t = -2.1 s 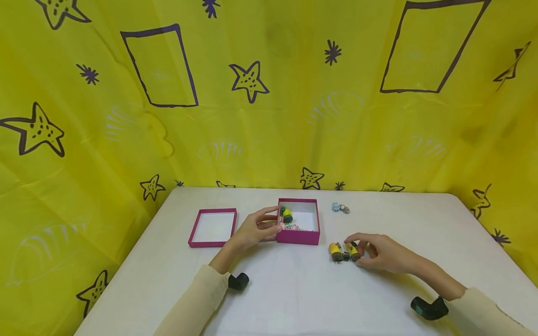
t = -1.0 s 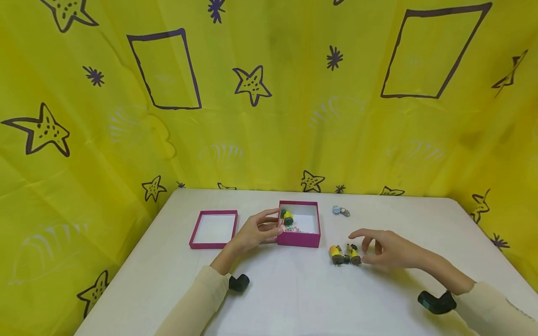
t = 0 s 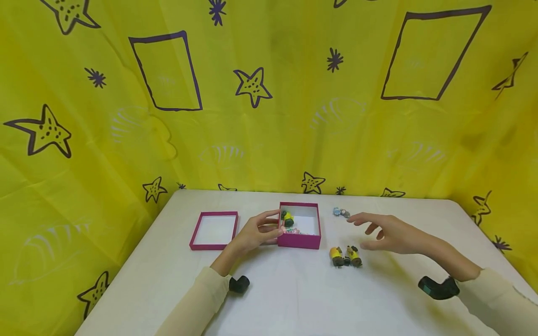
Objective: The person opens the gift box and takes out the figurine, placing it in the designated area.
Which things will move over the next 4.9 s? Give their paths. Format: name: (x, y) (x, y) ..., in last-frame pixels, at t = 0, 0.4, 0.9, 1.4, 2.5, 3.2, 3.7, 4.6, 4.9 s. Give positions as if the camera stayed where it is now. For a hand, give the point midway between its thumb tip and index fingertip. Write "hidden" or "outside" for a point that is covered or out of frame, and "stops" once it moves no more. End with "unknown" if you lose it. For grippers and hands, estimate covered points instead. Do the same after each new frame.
right hand: (358, 235) (353, 227) (340, 220) (319, 213) (294, 218) (289, 221) stops

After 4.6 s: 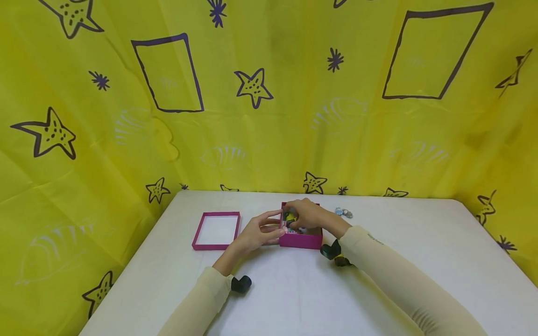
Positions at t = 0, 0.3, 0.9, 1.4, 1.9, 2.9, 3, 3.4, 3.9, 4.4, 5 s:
yellow and green minion figurine with goggles: (291, 217) (292, 218) (294, 215) (297, 212) (298, 209) (316, 214) (318, 214) (335, 221) (351, 231) (367, 241) (370, 251)
right hand: (290, 221) (291, 220) (294, 218) (298, 215) (301, 212) (319, 215) (322, 216) (339, 223) (355, 232) (373, 242) (376, 253)

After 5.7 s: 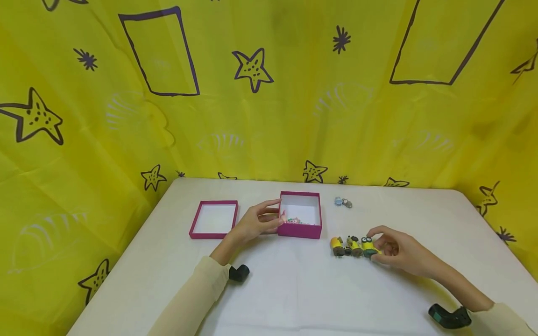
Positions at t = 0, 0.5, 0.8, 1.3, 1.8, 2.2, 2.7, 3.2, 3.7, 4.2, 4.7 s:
right hand: (375, 248) (375, 249) (375, 249) (375, 249) (376, 247) (376, 240) (364, 221) (345, 207) (323, 199) (310, 202) (300, 209)

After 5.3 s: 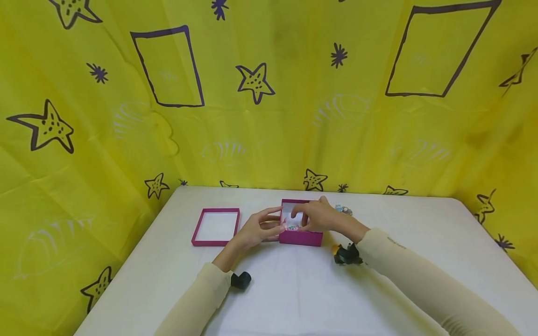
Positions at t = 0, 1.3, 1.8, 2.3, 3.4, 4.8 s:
pink and white figurine with mint accents: (293, 228) (295, 227) (294, 226) (294, 221) (308, 212) (338, 216)
right hand: (300, 227) (301, 230) (300, 229) (298, 222) (311, 214) (342, 218)

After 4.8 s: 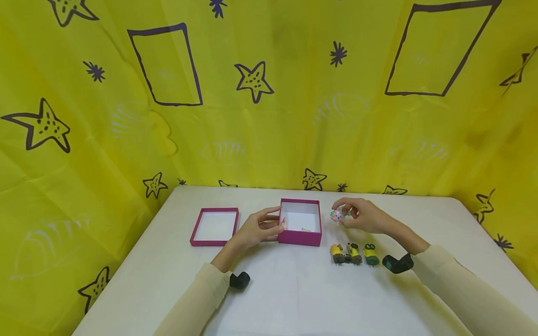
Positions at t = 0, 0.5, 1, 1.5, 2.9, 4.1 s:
pink and white figurine with mint accents: (337, 216) (338, 220) (335, 228) stops
right hand: (341, 218) (340, 224) (337, 230) (337, 231) (337, 223) (311, 208)

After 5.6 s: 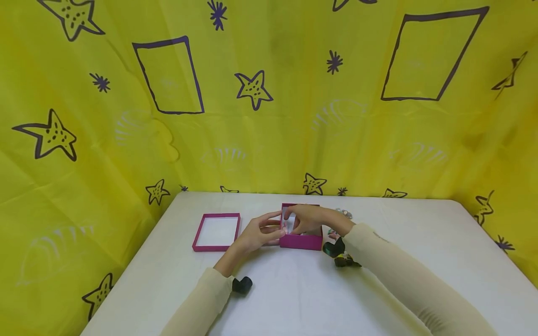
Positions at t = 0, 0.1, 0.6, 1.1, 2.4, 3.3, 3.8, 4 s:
small figurine in a red dress: (285, 229) (285, 229) (285, 228) (286, 226) (292, 223) (299, 214) (313, 210) (320, 210)
right hand: (292, 229) (290, 230) (288, 230) (289, 229) (296, 219) (302, 210) (317, 206) (324, 206)

